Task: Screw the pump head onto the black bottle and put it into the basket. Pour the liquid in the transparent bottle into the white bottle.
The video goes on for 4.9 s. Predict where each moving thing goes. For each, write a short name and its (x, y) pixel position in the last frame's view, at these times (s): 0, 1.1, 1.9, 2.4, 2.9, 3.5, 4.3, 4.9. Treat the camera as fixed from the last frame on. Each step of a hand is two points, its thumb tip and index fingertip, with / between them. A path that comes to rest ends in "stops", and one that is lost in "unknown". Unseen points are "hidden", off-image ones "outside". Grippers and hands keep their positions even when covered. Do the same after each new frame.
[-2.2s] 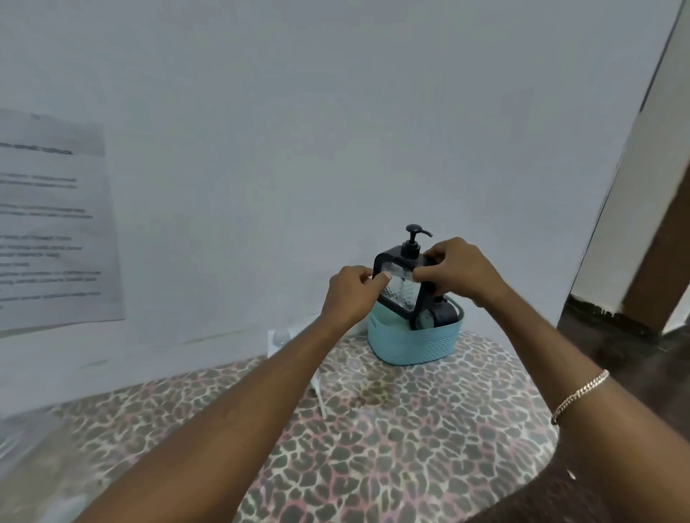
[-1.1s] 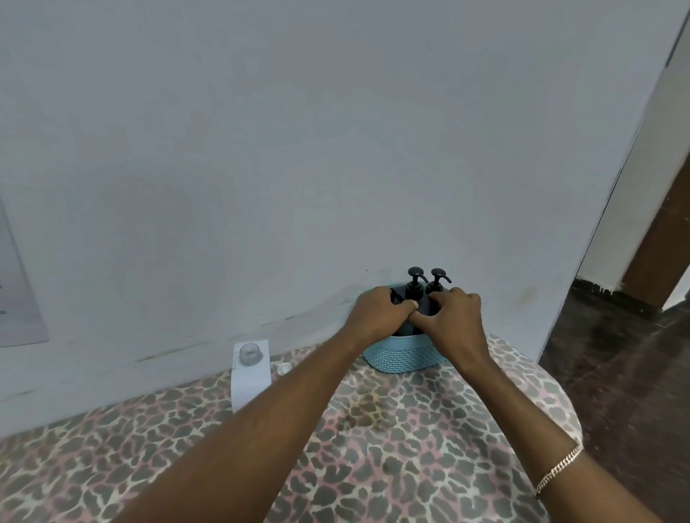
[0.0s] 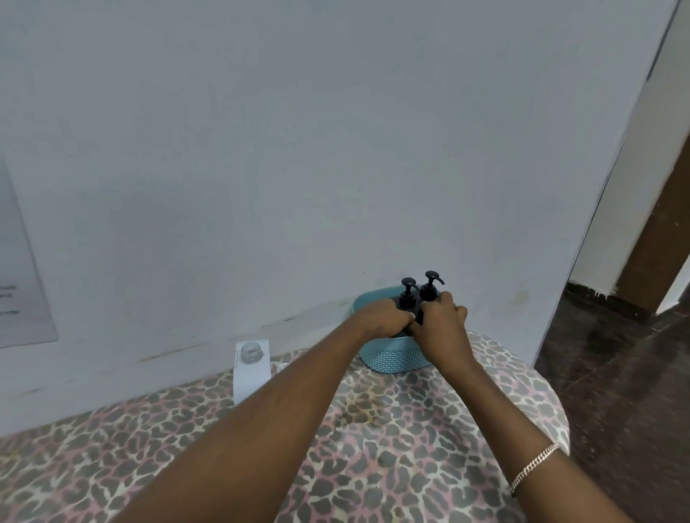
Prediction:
black pump bottle: (423, 311) (429, 326) stops
white bottle: (251, 371) (251, 371) (249, 386) (209, 438) outside outside outside outside
left hand: (406, 318)/(402, 327) (228, 415)/(221, 380) outside outside outside outside outside outside
right hand: (408, 322)/(413, 321) (281, 395)/(304, 356) (226, 404)/(267, 382) (187, 466)/(230, 413) outside/(190, 492) outside outside outside

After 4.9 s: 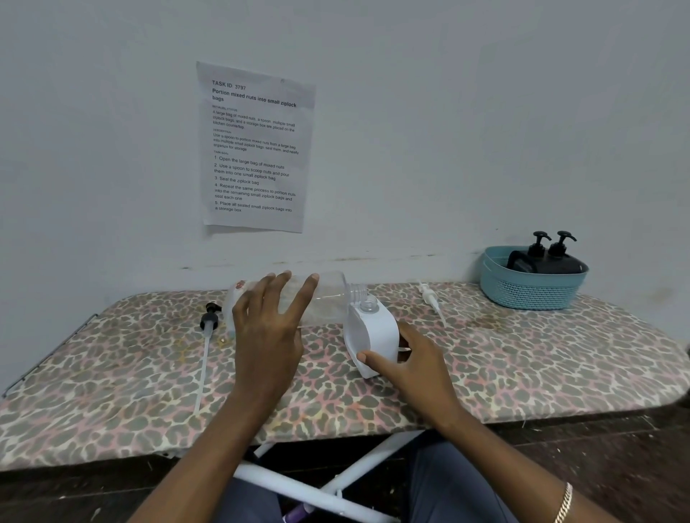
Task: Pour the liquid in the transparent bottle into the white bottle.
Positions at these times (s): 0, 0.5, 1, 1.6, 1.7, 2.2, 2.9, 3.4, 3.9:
transparent bottle: (293, 302) (292, 298) (292, 296) (293, 290) stops
left hand: (278, 328)/(302, 275) (271, 328)/(304, 273) (271, 325)/(306, 272) (268, 317)/(307, 270) (267, 315)/(307, 270) stops

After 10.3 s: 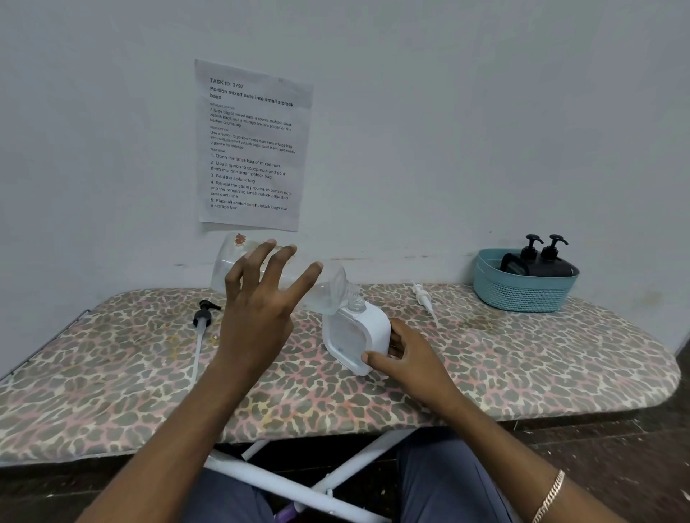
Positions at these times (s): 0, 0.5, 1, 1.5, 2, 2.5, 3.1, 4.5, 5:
transparent bottle: (285, 276) (285, 275) (286, 274) (288, 270) (292, 264) (299, 256) (312, 251) (339, 235) (352, 233)
left hand: (254, 306)/(302, 262) (254, 306)/(302, 264) (255, 303)/(303, 266) (256, 299)/(305, 265) (257, 291)/(309, 261) (266, 270)/(317, 255) (283, 256)/(329, 250) (334, 236)/(354, 248) (347, 237)/(363, 250)

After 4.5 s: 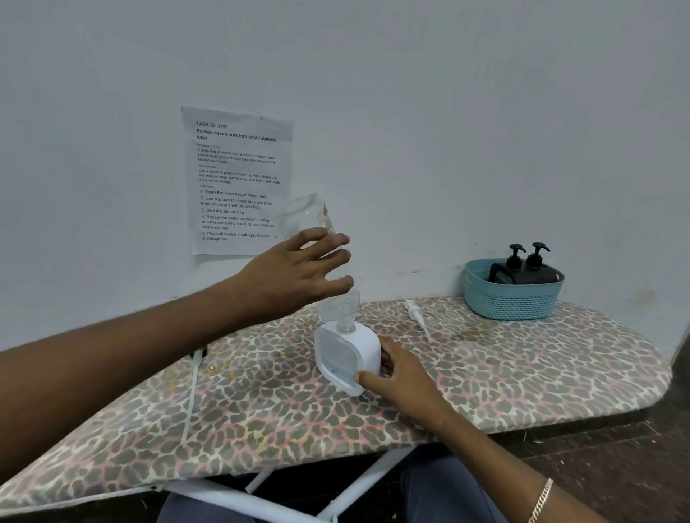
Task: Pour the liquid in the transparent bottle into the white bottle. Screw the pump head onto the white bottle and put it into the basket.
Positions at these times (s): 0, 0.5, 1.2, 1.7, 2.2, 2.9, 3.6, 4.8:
transparent bottle: (320, 262) (333, 259) (321, 261) (288, 292) (275, 303) (271, 325) stops
left hand: (315, 263)/(338, 272) (329, 263)/(346, 273) (301, 263)/(336, 268) (262, 312)/(306, 282) (287, 324)/(271, 285) (293, 337)/(258, 320) (305, 314)/(262, 301) (355, 369)/(327, 341)
right hand: (357, 374)/(362, 336) (357, 374)/(362, 336) (357, 373)/(362, 335) (358, 373)/(363, 335) (357, 372)/(363, 336) (356, 372)/(363, 336) (342, 377)/(361, 343) (405, 299)/(417, 299)

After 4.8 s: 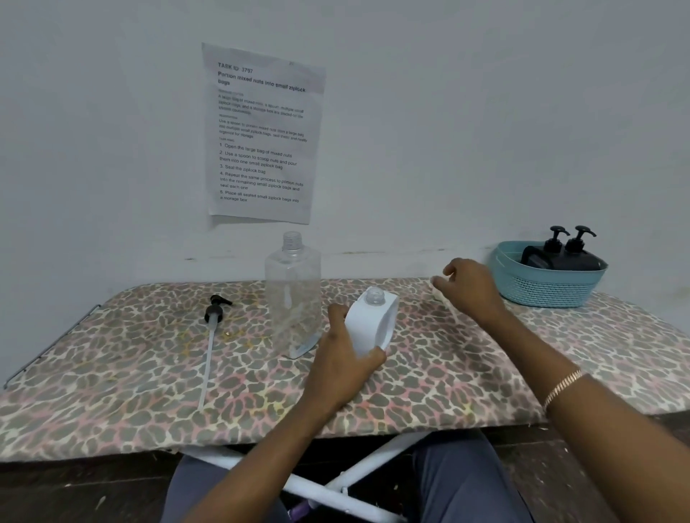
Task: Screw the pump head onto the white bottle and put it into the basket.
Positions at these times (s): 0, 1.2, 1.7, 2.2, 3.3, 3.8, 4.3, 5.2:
white bottle: (371, 322) (378, 326) (379, 329) (382, 333) stops
white pump head: (443, 283) (403, 212) (388, 267) (391, 276) (392, 290) stops
left hand: (381, 347)/(352, 316) (383, 345)/(360, 316) (385, 345)/(360, 316) (384, 343)/(368, 314) stops
right hand: (434, 277)/(446, 278) (413, 210)/(403, 206) (392, 268)/(388, 259) (399, 278)/(393, 263) (382, 306)/(398, 294) (387, 303)/(387, 290) (393, 306)/(381, 285) (388, 303)/(392, 294)

